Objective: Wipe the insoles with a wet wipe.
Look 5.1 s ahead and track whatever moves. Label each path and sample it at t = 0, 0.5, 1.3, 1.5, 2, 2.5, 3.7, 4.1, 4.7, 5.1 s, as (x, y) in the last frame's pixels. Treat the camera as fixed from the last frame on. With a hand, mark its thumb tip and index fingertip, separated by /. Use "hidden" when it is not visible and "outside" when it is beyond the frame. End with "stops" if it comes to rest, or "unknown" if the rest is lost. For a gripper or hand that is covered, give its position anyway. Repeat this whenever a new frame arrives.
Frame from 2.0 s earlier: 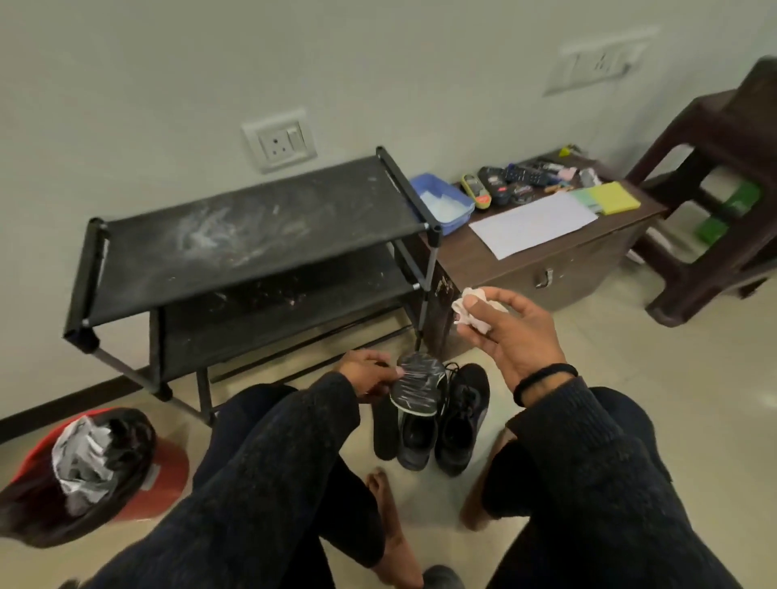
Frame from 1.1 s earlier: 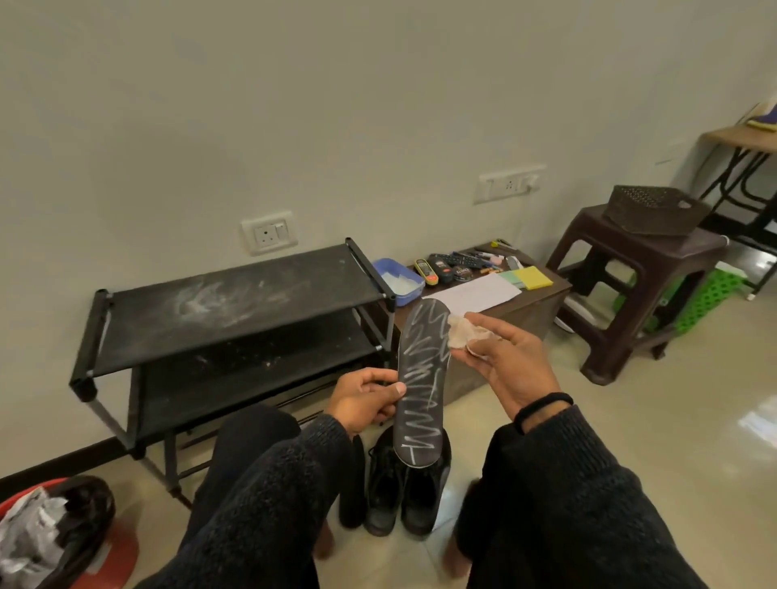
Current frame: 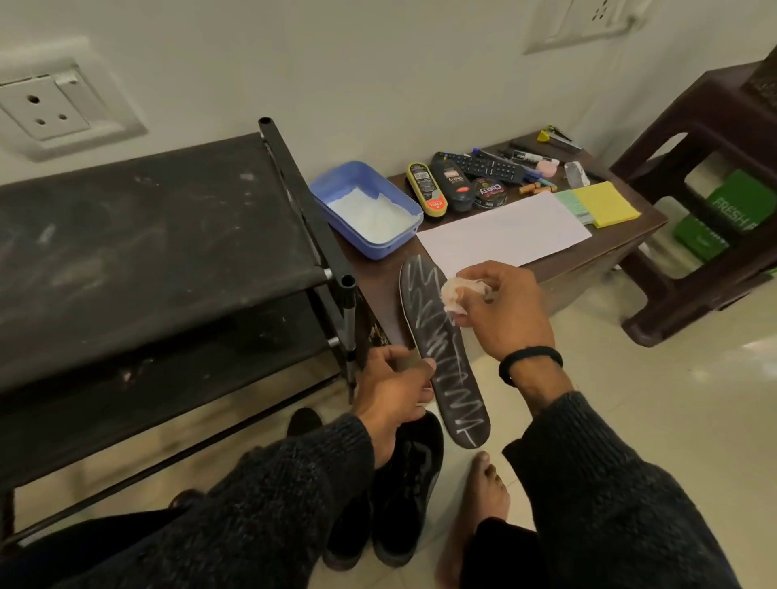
black insole with white scribbles: (444, 352) (426, 348) (433, 367) (429, 370) (429, 374) (430, 369) stops
crumpled white wet wipe: (460, 294) (431, 303) (425, 292) (417, 298) (408, 304) (408, 305) (395, 285) (397, 281) (405, 275) (397, 272)
left hand: (430, 353)/(411, 346) (440, 348)/(410, 325) (407, 382)/(401, 325) (396, 371)/(394, 321) (396, 373)/(387, 312) (385, 389)/(396, 325) (396, 384)/(387, 321) (396, 374)/(386, 321) (421, 375)/(408, 341) (414, 371)/(407, 340)
right hand: (459, 290)/(456, 278) (420, 306)/(423, 300) (423, 293)/(422, 283) (418, 297)/(415, 289) (406, 300)/(405, 293) (408, 306)/(408, 297) (400, 289)/(395, 282) (403, 285)/(396, 280) (408, 274)/(409, 269) (407, 266)/(407, 259)

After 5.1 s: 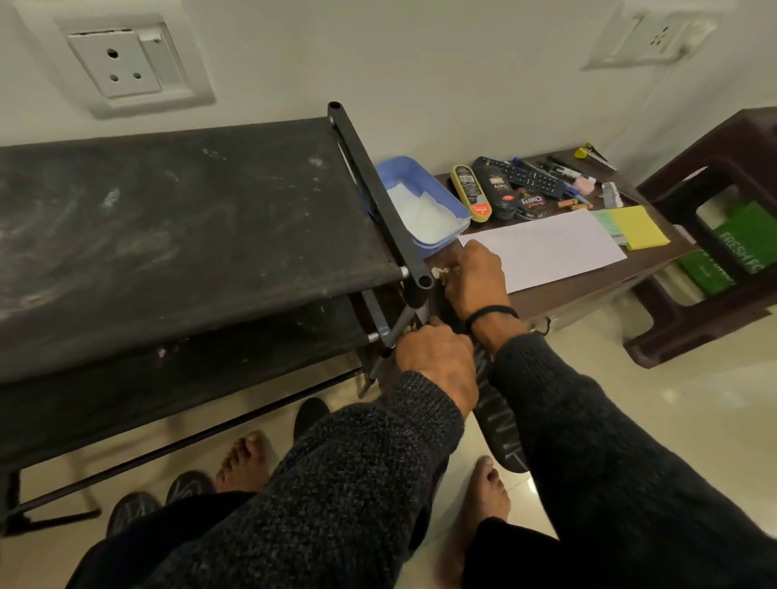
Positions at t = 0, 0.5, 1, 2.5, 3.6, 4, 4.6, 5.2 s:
crumpled white wet wipe: (441, 273) (451, 282) (467, 289) (448, 305) (480, 299) (448, 313) (451, 322) (457, 322)
left hand: (462, 375)/(453, 344) (460, 363)/(453, 338) (456, 364)/(456, 340) (450, 367)/(446, 343) (451, 376)/(439, 329) (454, 379)/(440, 354) (479, 396)/(440, 328) (476, 378)/(447, 328)
right hand: (452, 269)/(452, 261) (464, 283)/(454, 274) (478, 288)/(469, 280) (455, 307)/(452, 297) (475, 302)/(483, 298) (454, 319)/(450, 308) (445, 320)/(444, 322) (451, 325)/(449, 326)

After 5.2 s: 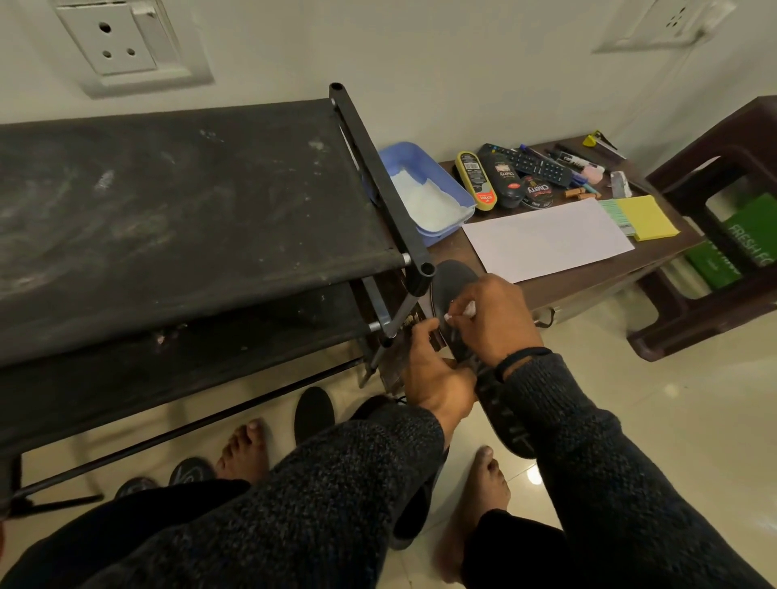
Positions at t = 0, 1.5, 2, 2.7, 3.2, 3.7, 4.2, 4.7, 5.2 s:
crumpled white wet wipe: (460, 312) (445, 293) (458, 303) (490, 299) (476, 283) (478, 277) (456, 333) (449, 292) (431, 309)
left hand: (478, 369)/(449, 319) (468, 363)/(443, 333) (486, 357)/(444, 296) (477, 362)/(439, 303) (487, 362)/(439, 304) (483, 361)/(438, 303) (476, 364)/(440, 301) (484, 361)/(445, 300) (480, 361)/(445, 317)
right hand: (453, 315)/(452, 317) (458, 297)/(448, 291) (467, 307)/(457, 303) (496, 300)/(485, 297) (482, 284)/(476, 273) (486, 280)/(476, 266) (464, 328)/(455, 330) (456, 289)/(451, 282) (434, 309)/(434, 305)

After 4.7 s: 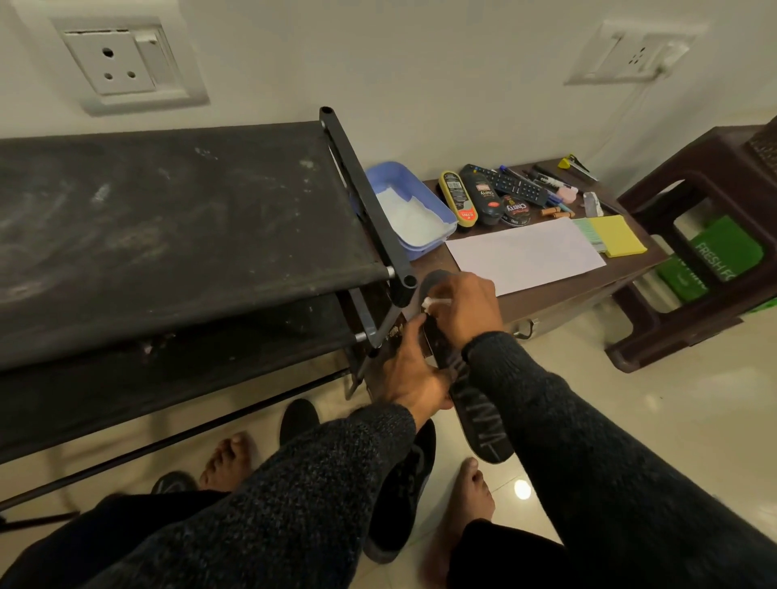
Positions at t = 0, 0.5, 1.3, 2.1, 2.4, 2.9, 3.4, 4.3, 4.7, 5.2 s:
black insole with white scribbles: (455, 369) (455, 366) (480, 367) (528, 368) (529, 392) (536, 389) (479, 340) (454, 319) (461, 320) (451, 321)
crumpled white wet wipe: (432, 304) (416, 320) (487, 329) (525, 332) (525, 358) (652, 264) (613, 262) (525, 284) (505, 310) (468, 308)
left hand: (466, 370)/(428, 311) (461, 370)/(428, 328) (472, 366)/(447, 334) (464, 315)/(438, 319) (448, 344)/(439, 328) (444, 349)/(432, 329) (424, 367)/(418, 354) (435, 370)/(431, 369) (441, 366)/(428, 366) (412, 357)/(412, 344)
right hand: (439, 301)/(434, 294) (419, 320)/(418, 316) (491, 325)/(489, 324) (530, 332)/(524, 323) (529, 356)/(522, 351) (668, 259)/(672, 255) (621, 258)/(649, 258) (520, 293)/(527, 271) (502, 296)/(504, 301) (454, 318)/(461, 297)

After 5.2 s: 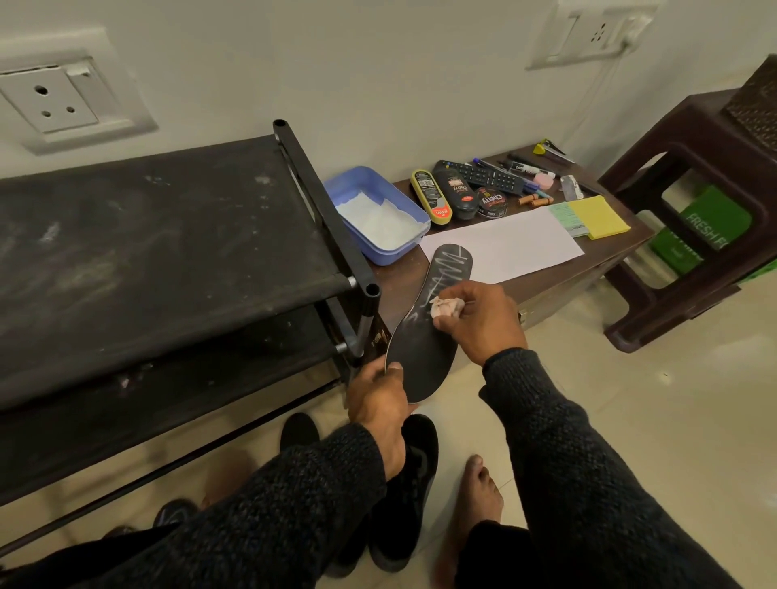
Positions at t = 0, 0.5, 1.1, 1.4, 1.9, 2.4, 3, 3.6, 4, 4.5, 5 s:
black insole with white scribbles: (429, 323) (423, 339) (419, 327) (412, 336) (412, 336) (414, 333) (425, 328) (419, 325) (416, 316) (416, 326) (422, 321)
crumpled white wet wipe: (446, 308) (427, 316) (402, 347) (411, 317) (407, 313) (413, 305) (438, 307) (431, 308) (420, 327) (419, 312) (439, 308)
left hand: (392, 364)/(392, 351) (408, 400)/(406, 383) (397, 379)/(406, 363) (399, 369)/(407, 354) (398, 361)/(402, 348) (395, 362)/(396, 346) (396, 358)/(394, 345) (409, 422)/(421, 342) (417, 409)/(417, 360) (422, 408)/(419, 359) (418, 401)/(421, 357)
right hand: (433, 319)/(438, 297) (421, 325)/(424, 311) (408, 349)/(406, 342) (412, 312)/(409, 311) (408, 313)/(405, 310) (414, 308)/(410, 303) (438, 307)/(437, 300) (432, 312)/(433, 303) (432, 327)/(421, 324) (428, 315)/(423, 309) (444, 310)/(442, 304)

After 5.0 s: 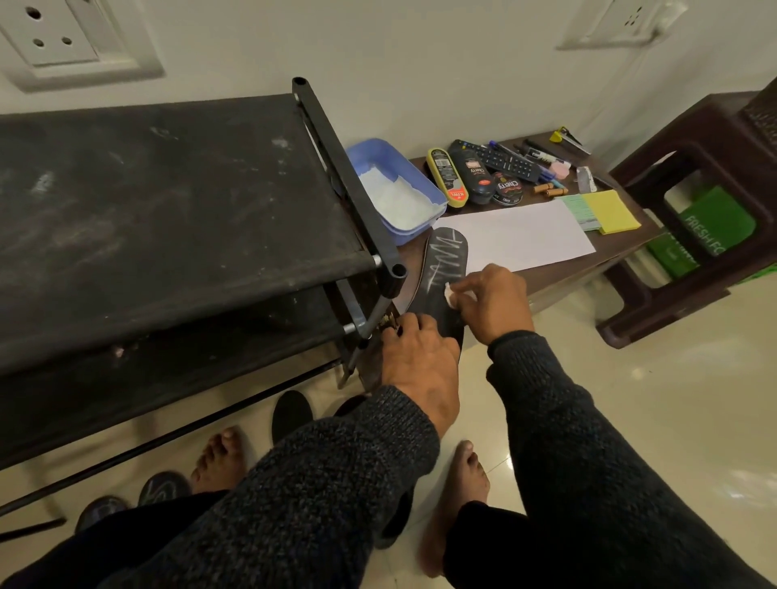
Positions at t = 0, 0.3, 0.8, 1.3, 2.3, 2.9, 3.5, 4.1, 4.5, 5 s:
black insole with white scribbles: (437, 306) (438, 304) (439, 306) (438, 323) (434, 314) (440, 323) (436, 318) (431, 329) (432, 332) (433, 315)
crumpled white wet wipe: (452, 294) (448, 323) (451, 327) (454, 299) (428, 251) (431, 313) (419, 256) (415, 291) (418, 306) (426, 244)
left hand: (429, 387)/(433, 343) (428, 380)/(435, 341) (431, 391)/(434, 341) (444, 422)/(432, 371) (441, 384)/(430, 349) (439, 378)/(439, 342) (437, 384)/(433, 347) (429, 383)/(424, 357) (431, 384)/(426, 349) (438, 385)/(432, 343)
right hand: (457, 296)/(455, 290) (452, 327)/(448, 321) (454, 331)/(452, 326) (457, 299)/(453, 287) (442, 251)/(430, 247) (444, 320)/(434, 315) (418, 263)/(423, 253) (423, 298)/(417, 289) (428, 311)/(419, 304) (432, 246)/(429, 239)

